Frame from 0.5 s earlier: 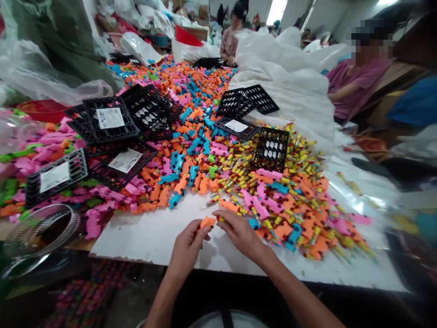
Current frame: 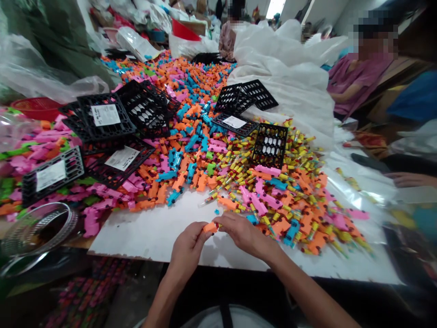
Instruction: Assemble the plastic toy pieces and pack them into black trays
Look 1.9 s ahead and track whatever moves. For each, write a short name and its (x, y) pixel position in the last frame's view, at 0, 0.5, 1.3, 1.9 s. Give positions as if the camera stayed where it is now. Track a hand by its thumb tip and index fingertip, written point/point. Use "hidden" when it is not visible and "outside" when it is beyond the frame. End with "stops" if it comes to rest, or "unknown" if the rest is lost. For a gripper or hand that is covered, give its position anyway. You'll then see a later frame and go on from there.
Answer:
orange plastic toy piece: (211, 228) (219, 242) hidden hidden
blue plastic toy piece: (173, 197) (173, 197) (188, 218) (202, 222)
left hand: (210, 231)/(213, 230) (215, 237)/(216, 245) (187, 222)/(182, 214) (206, 225)/(206, 221)
right hand: (221, 228)/(213, 226) (224, 244)/(228, 246) (208, 208)/(205, 206) (217, 222)/(213, 216)

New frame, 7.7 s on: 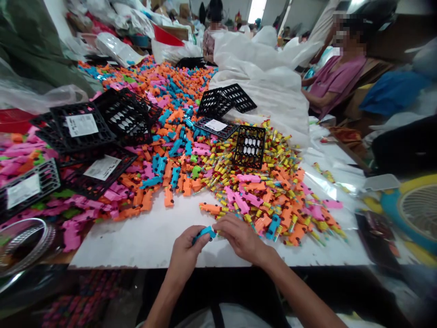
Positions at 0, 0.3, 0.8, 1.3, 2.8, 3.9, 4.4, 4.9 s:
blue plastic toy piece: (207, 233) (208, 244) (259, 174) stops
orange plastic toy piece: (169, 196) (169, 196) (169, 196) (177, 213) (198, 229) hidden (216, 229) hidden
yellow toy insert with rod: hidden hidden hidden (200, 192) (207, 225) hidden hidden hidden
left hand: (210, 235)/(211, 236) (212, 244)/(209, 251) (179, 201)/(172, 193) (179, 216)/(175, 208) (199, 233)/(203, 225) unknown
right hand: (222, 234)/(213, 232) (212, 253)/(216, 249) (258, 190)/(263, 180) (210, 191)/(207, 193) (208, 228)/(200, 223) (213, 227)/(215, 232) (220, 236)/(222, 234) (219, 189)/(211, 176)

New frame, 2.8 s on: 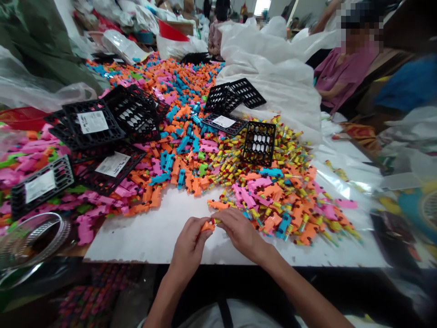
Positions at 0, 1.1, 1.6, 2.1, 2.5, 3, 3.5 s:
orange plastic toy piece: (208, 226) hidden (226, 226) hidden hidden hidden hidden
orange plastic toy piece: hidden hidden hidden hidden (181, 200) (179, 215) (177, 217)
right hand: (218, 225)/(210, 220) (223, 224)/(224, 229) (230, 234)/(231, 231) (228, 186)/(220, 173) (212, 193)/(200, 186) (192, 196)/(195, 193) (195, 201)/(192, 198)

